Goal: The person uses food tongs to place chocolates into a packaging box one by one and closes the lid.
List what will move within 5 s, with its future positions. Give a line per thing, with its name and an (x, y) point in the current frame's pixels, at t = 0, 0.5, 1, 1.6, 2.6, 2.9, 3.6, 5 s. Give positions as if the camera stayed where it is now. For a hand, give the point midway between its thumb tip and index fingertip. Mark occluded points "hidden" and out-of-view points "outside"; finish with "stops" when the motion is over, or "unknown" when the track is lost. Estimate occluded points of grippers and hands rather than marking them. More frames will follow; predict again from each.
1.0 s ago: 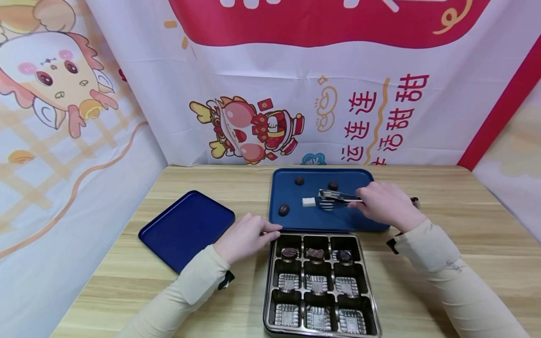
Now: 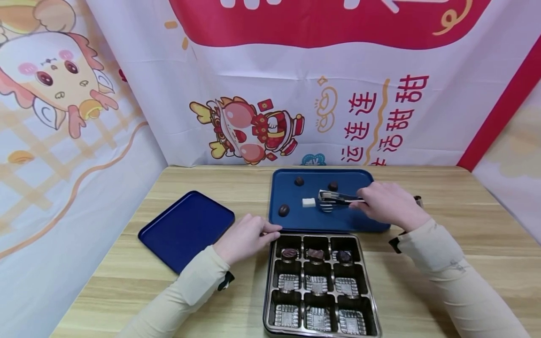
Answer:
metal food tongs: (345, 199) (346, 197) (348, 194) (346, 194) (321, 240) (316, 252) (312, 259) (322, 247)
oval white chocolate: (326, 203) (325, 201) (326, 197) (322, 196) (292, 247) (288, 260) (288, 269) (288, 280)
right hand: (355, 208) (357, 207) (360, 203) (360, 204) (337, 245) (332, 257) (326, 264) (336, 247)

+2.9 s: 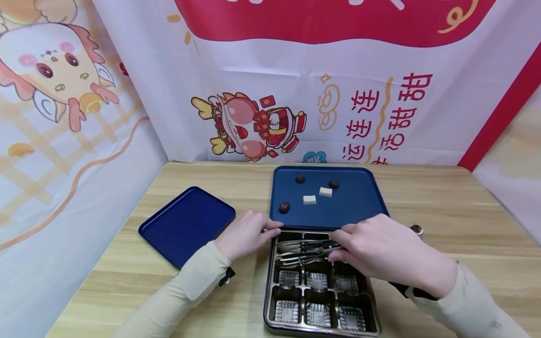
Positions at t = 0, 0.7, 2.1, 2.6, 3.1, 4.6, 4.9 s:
metal food tongs: (318, 250) (314, 257) (324, 245) (338, 202) (335, 191) (332, 198) (332, 199)
oval white chocolate: (289, 257) (289, 266) (289, 276) stops
right hand: (334, 255) (328, 262) (338, 245) (347, 210) (344, 198) (341, 206) (342, 206)

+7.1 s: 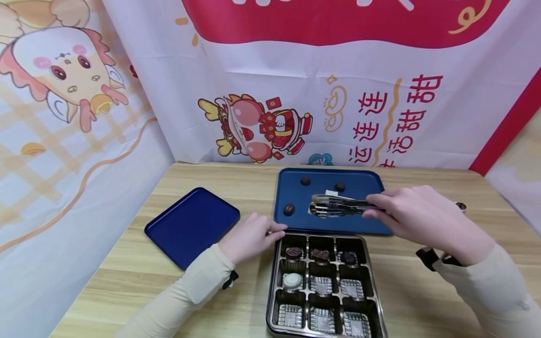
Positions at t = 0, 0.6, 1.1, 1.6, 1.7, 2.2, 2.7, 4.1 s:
metal food tongs: (348, 206) (355, 241) (353, 257) (352, 256) (352, 256) (349, 264) (348, 261) (359, 190)
rectangular white chocolate: (319, 208) (323, 247) (321, 263) (321, 263) (321, 264) (321, 274) (321, 282) (321, 282)
right hand: (362, 213) (373, 248) (369, 263) (368, 261) (369, 262) (365, 269) (365, 265) (369, 191)

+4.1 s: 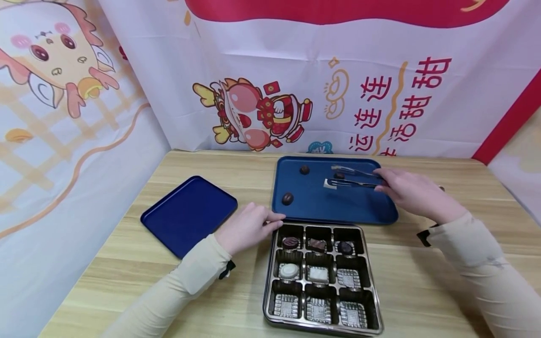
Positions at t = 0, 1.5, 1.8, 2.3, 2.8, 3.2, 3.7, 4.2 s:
metal food tongs: (359, 180) (353, 187) (352, 188) (353, 189) (353, 190) (353, 191) (354, 191) (358, 188)
rectangular white chocolate: (330, 184) (330, 186) (329, 187) (329, 188) (329, 190) (329, 191) (329, 192) (334, 197)
right hand: (370, 182) (359, 192) (359, 193) (362, 198) (363, 200) (364, 200) (364, 199) (367, 195)

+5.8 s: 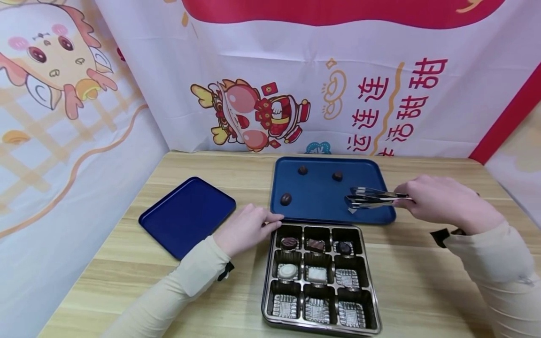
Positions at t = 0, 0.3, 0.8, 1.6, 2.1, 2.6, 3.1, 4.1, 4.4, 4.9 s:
metal food tongs: (380, 197) (386, 195) (387, 194) (378, 197) (366, 192) (365, 190) (364, 192) (366, 186) (358, 189) (356, 193)
rectangular white chocolate: (353, 208) (354, 206) (354, 205) (349, 199) (342, 193) (339, 193) stops
right hand: (391, 206) (396, 206) (399, 208) (385, 201) (376, 198) (377, 199) (377, 200) (374, 197) (368, 191) (366, 200)

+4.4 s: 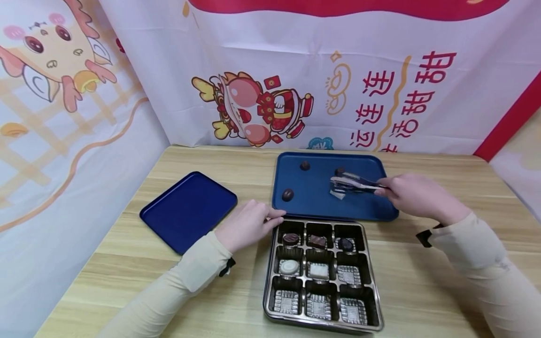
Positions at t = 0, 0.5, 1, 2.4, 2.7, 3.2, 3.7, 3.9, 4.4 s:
metal food tongs: (362, 186) (360, 190) (368, 188) (387, 262) (383, 264) (386, 257) (387, 193) (384, 174) (321, 183)
rectangular white chocolate: (337, 192) (339, 192) (341, 189) (351, 266) (349, 268) (350, 273) stops
right hand: (371, 188) (369, 197) (379, 191) (410, 268) (404, 270) (400, 259) (401, 201) (392, 186) (330, 183)

